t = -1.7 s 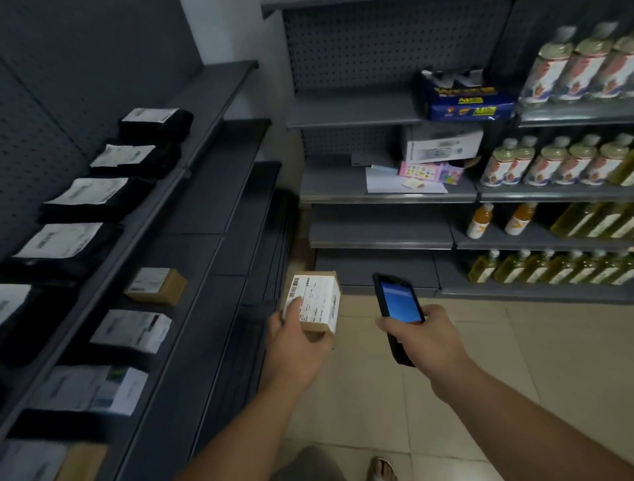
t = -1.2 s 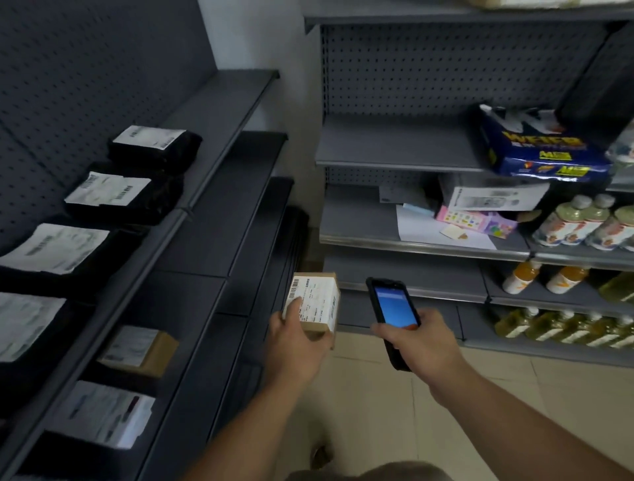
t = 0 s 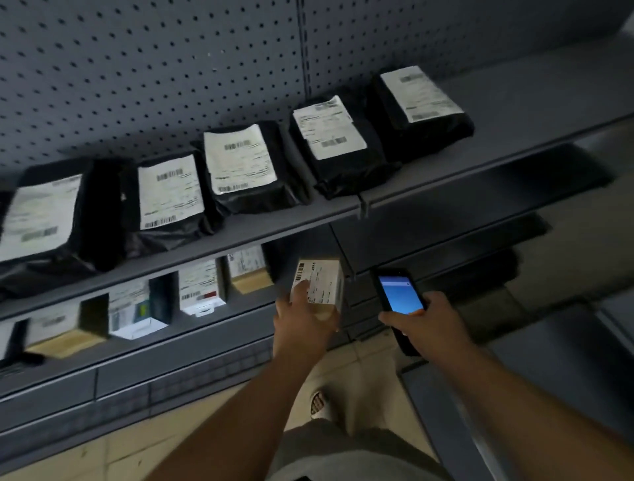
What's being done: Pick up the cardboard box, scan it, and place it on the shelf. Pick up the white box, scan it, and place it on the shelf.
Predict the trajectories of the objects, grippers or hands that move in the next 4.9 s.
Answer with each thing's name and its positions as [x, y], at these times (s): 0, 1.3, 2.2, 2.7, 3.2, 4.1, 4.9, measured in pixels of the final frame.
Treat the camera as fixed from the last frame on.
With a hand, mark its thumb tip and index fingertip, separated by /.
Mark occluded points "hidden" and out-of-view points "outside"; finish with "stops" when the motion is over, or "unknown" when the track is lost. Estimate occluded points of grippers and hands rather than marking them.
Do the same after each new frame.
small cardboard box with label: [318, 286] [301, 239] [299, 250] [299, 250] [299, 250] hidden hidden
black handheld scanner: [401, 304] [374, 257] [374, 270] [323, 303] [108, 459] outside outside
left hand: [335, 311]/[305, 280] [326, 251]/[295, 242] [312, 293]/[283, 272] [260, 346]/[223, 334] outside outside outside
right hand: [377, 316]/[417, 302] [361, 264]/[387, 250] [356, 284]/[388, 267] [311, 327]/[333, 288] outside/[124, 435] outside outside

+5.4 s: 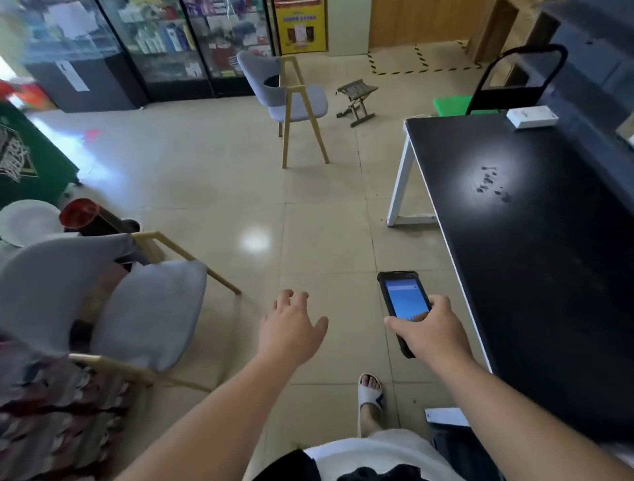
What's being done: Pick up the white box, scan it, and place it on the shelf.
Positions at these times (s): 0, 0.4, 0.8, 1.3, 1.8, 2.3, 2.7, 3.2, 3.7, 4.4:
black handheld scanner: [407, 306] [382, 200] [354, 135] [362, 97] [400, 70] [444, 68] [465, 88] [504, 103] [510, 121] [511, 132]
left hand: [324, 313]/[304, 290] [321, 214]/[301, 204] [307, 145]/[294, 140] [322, 105]/[312, 103] [367, 74]/[359, 71] [412, 67]/[413, 64] [442, 78]/[446, 77] [484, 91]/[487, 88] [508, 111]/[504, 106] [525, 123]/[510, 114]
right hand: [390, 317]/[423, 303] [371, 208]/[394, 199] [341, 139]/[363, 137] [351, 100]/[370, 100] [392, 72]/[408, 74] [432, 66]/[448, 75] [456, 81]/[470, 96] [494, 95]/[509, 112] [502, 112]/[512, 128] [510, 121]/[515, 143]

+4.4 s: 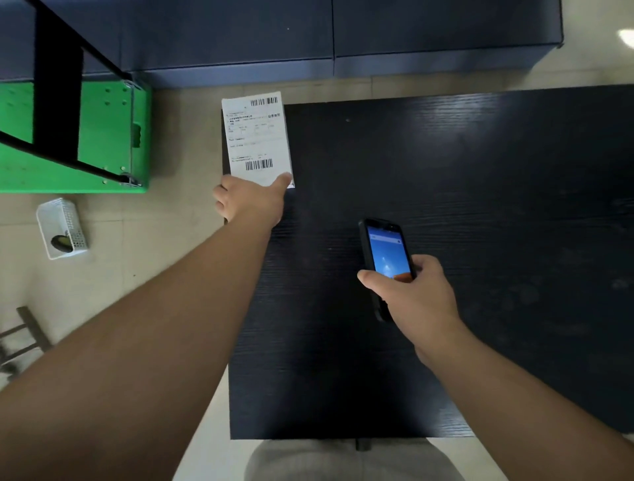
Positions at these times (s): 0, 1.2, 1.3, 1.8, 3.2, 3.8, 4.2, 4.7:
flat white box with barcodes: [257, 141] [308, 314] [325, 335] [344, 440] [604, 422] outside outside outside
black handheld scanner: [387, 263] outside outside hidden hidden hidden hidden hidden
left hand: [285, 172]/[228, 182] [322, 394]/[292, 360] [341, 421]/[305, 387] outside outside outside outside outside
right hand: [365, 266]/[407, 251] outside outside unknown

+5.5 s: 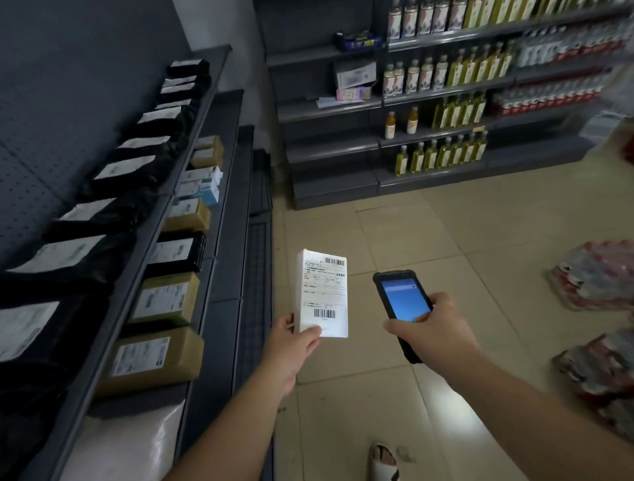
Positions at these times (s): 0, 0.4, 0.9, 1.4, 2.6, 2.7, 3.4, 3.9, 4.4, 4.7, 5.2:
flat white box with barcodes: [322, 294] [312, 226] [296, 166] [301, 130] [267, 101] [266, 102] [238, 123] [221, 136] [215, 139] [219, 134] [218, 135]
black handheld scanner: [406, 308] [370, 207] [341, 144] [339, 103] [297, 77] [293, 78] [258, 99] [244, 112] [242, 118] [243, 111] [245, 97]
left hand: [318, 332]/[305, 318] [312, 246]/[301, 241] [293, 175]/[287, 175] [301, 133]/[296, 136] [269, 99]/[268, 101] [268, 99]/[267, 102] [244, 117]/[243, 121] [229, 128]/[227, 133] [224, 132]/[223, 139] [227, 124]/[222, 136] [235, 111]/[234, 119]
right hand: [390, 326]/[418, 307] [360, 219]/[379, 209] [333, 151]/[350, 142] [333, 109]/[345, 102] [292, 80]/[301, 78] [289, 81]/[297, 78] [257, 102]/[261, 99] [243, 114]/[246, 110] [240, 119]/[243, 117] [242, 113]/[245, 111] [245, 100]/[247, 96]

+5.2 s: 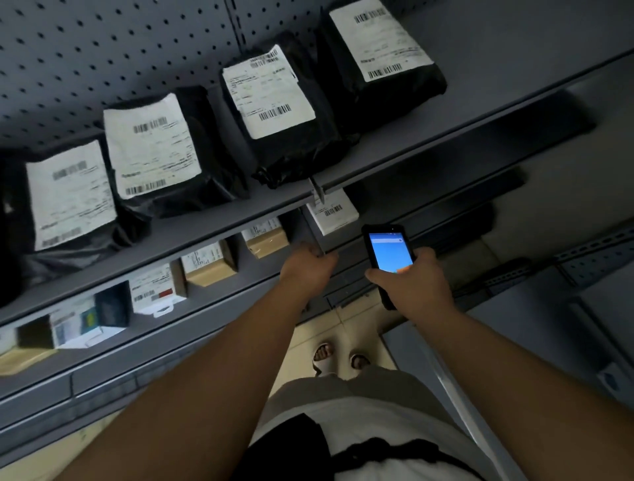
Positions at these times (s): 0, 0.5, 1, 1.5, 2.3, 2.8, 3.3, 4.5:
black handheld scanner: [389, 259] [333, 299] [61, 467] outside outside outside outside outside
left hand: [333, 252]/[321, 254] [291, 332]/[261, 314] outside outside outside outside outside outside
right hand: [367, 272]/[406, 259] [317, 324]/[348, 292] outside/[87, 440] outside outside outside outside outside

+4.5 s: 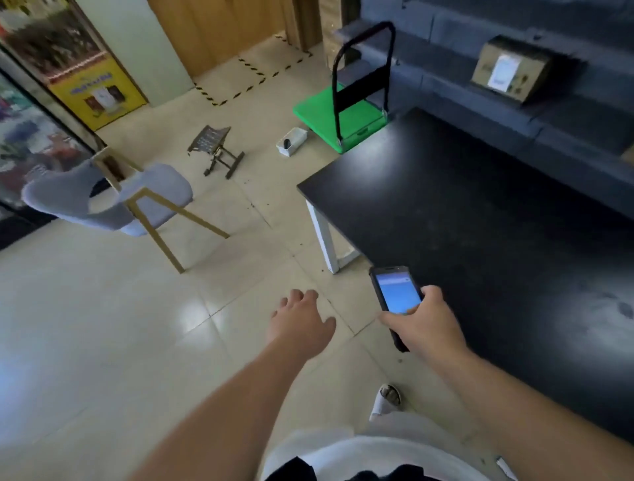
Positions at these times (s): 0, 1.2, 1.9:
black handheld scanner: [398, 300] [486, 315] [480, 307]
left hand: [333, 315]/[314, 293] [433, 275]/[435, 261] [443, 263]/[446, 249]
right hand: [380, 314]/[417, 295] [465, 303]/[503, 329] [456, 301]/[492, 323]

